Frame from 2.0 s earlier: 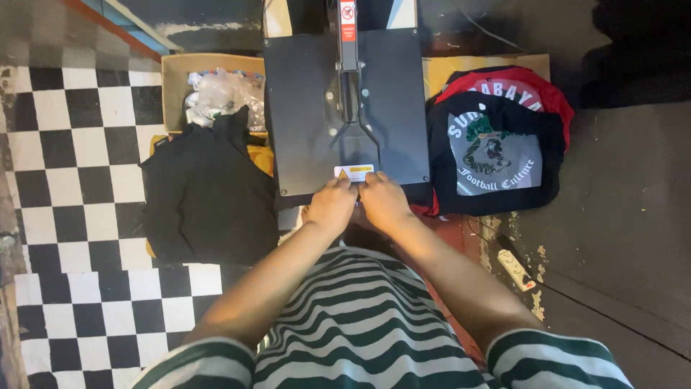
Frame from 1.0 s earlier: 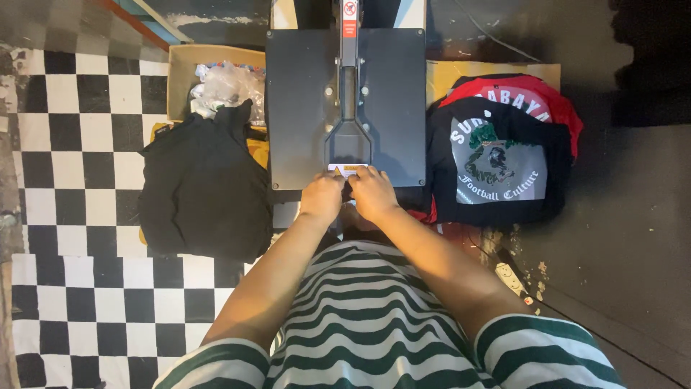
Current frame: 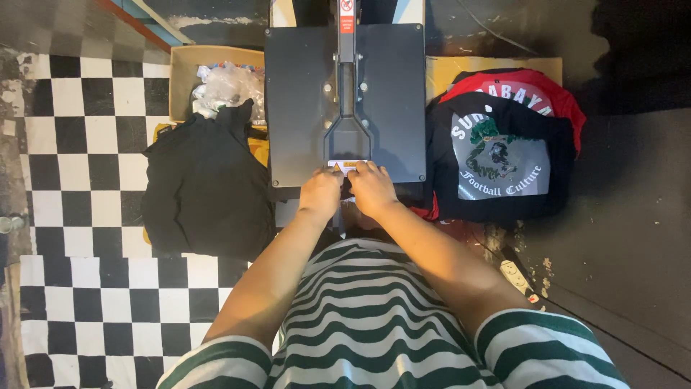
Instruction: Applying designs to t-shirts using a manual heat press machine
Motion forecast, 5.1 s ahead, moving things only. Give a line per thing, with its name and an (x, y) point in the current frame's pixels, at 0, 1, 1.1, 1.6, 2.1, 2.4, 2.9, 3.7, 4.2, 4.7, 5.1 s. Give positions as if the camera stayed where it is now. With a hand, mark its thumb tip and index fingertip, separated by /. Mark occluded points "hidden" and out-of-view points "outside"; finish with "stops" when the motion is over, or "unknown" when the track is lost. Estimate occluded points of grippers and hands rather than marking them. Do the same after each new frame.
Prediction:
left hand: (335, 182)/(339, 181) (336, 184)/(338, 182) (336, 184)/(339, 180) (337, 189)/(338, 183) (337, 186)/(339, 181) (337, 187)/(339, 180) (336, 186)/(338, 181) (337, 186)/(339, 181) (336, 188)/(338, 182) (338, 191)/(338, 181) (342, 195)/(342, 178)

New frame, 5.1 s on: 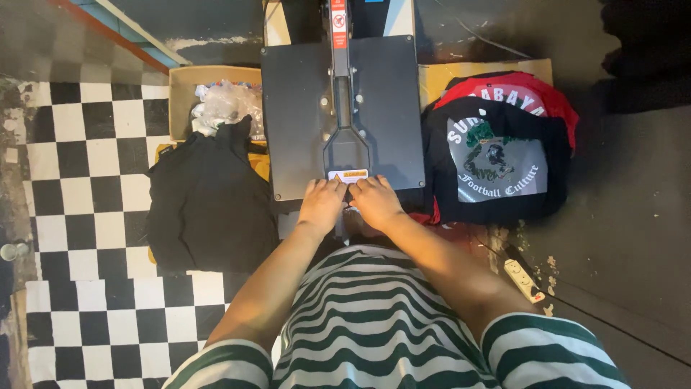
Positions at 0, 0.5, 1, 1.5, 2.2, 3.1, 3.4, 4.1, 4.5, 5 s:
heat press upper platen with lever handle: (343, 119) (341, 117) (332, 110) (324, 56) (329, 60) hidden hidden hidden hidden hidden
black t-shirt with Surabaya transfer sheet: hidden hidden hidden (340, 185) (340, 185) (339, 169) (343, 171) (342, 183) stops
left hand: (343, 204)/(343, 187) (347, 205)/(341, 191) (340, 180)/(334, 153) outside (282, 160)/(267, 133) (283, 218)/(272, 207) (287, 221)/(277, 219) (283, 236)/(276, 239) (285, 248)/(280, 250) (284, 247)/(278, 247)
right hand: (352, 203)/(353, 188) (350, 205)/(352, 192) (352, 182)/(357, 147) outside (401, 140)/(408, 118) (402, 208)/(408, 198) (406, 215)/(416, 209) (407, 228)/(415, 224) (406, 240)/(414, 234) (407, 238)/(415, 231)

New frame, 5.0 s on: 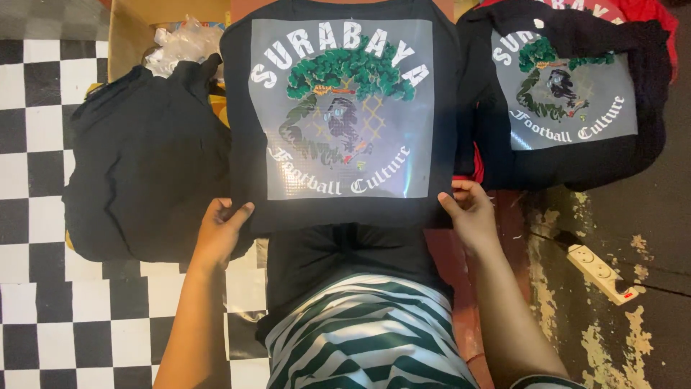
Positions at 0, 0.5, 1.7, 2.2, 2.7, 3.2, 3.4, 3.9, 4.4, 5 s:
left hand: (246, 205)/(237, 205) (321, 112)/(326, 78) (325, 107)/(318, 71) (308, 126)/(297, 93) (308, 127)/(296, 95) (272, 124)/(257, 101) (245, 166)/(226, 151) (248, 171)/(234, 163) (248, 171)/(235, 168) (245, 188)/(233, 179)
right hand: (442, 195)/(453, 185) (341, 121)/(339, 89) (381, 123)/(389, 89) (379, 123)/(391, 84) (388, 147)/(395, 111) (453, 153)/(464, 130) (443, 168)/(451, 153) (438, 157)/(453, 143) (438, 158)/(454, 143) (442, 183)/(451, 168)

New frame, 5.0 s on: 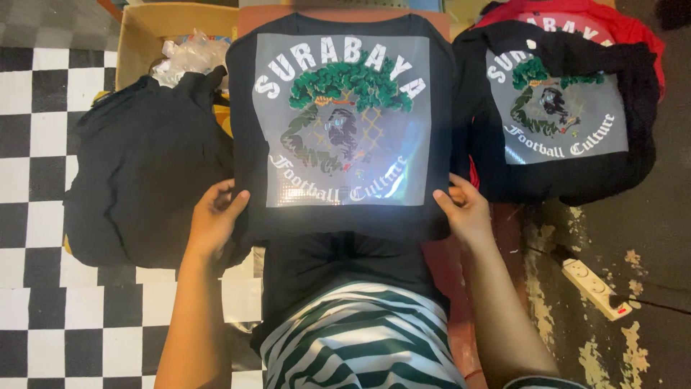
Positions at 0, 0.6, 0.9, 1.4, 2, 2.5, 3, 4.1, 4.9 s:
black t-shirt with Surabaya transfer sheet: (342, 125) (343, 127) (343, 129) (344, 146) stops
left hand: (246, 192)/(234, 183) (244, 179)/(230, 173) (246, 174)/(236, 169) (273, 220)/(248, 192) (268, 222)/(251, 192) (334, 202)/(324, 173) (326, 208)/(309, 175) (330, 167)/(309, 127) unknown
right hand: (439, 192)/(448, 178) (443, 175)/(455, 163) (443, 169)/(454, 159) (428, 212)/(450, 183) (427, 211)/(446, 183) (355, 205)/(366, 172) (396, 200)/(406, 172) (381, 167)/(392, 134) outside

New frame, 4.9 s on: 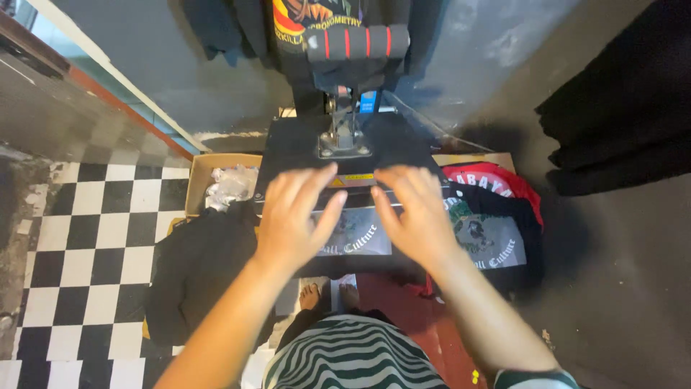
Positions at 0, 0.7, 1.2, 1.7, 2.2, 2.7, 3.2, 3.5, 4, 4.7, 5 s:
heat press upper platen with lever handle: (345, 153) (348, 156) (345, 177) (347, 201) stops
left hand: (342, 197)/(337, 167) (353, 64)/(351, 27) (343, 184)/(348, 161) (342, 273)/(345, 264) (342, 264)/(347, 259) stops
right hand: (373, 191)/(371, 176) (368, 65)/(374, 29) (370, 187)/(369, 158) (367, 268)/(364, 266) (361, 267)/(359, 263) (360, 265)/(359, 262) (361, 268)/(360, 263) (361, 269)/(357, 258) stops

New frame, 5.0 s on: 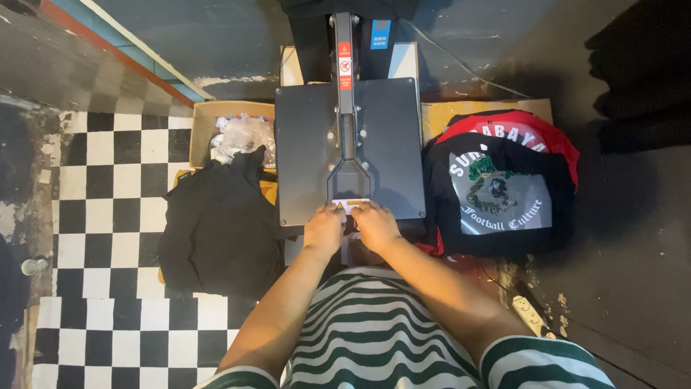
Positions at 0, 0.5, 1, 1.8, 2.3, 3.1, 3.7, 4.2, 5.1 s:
heat press upper platen with lever handle: (349, 150) (350, 150) (349, 151) (351, 152) (352, 153) (351, 127) (360, 99) (362, 116) (362, 116)
left hand: (340, 226)/(341, 224) (342, 229)/(342, 224) (341, 230)/(342, 224) (345, 232)/(345, 216) (344, 232)/(344, 218) (319, 147)/(313, 116) outside (294, 165)/(275, 135) (315, 201)/(312, 192)
right hand: (360, 230)/(357, 218) (360, 230)/(358, 218) (360, 230)/(357, 219) (352, 233)/(354, 217) (350, 232)/(352, 217) (338, 148)/(346, 105) outside (373, 157)/(381, 124) (369, 195)/(368, 183)

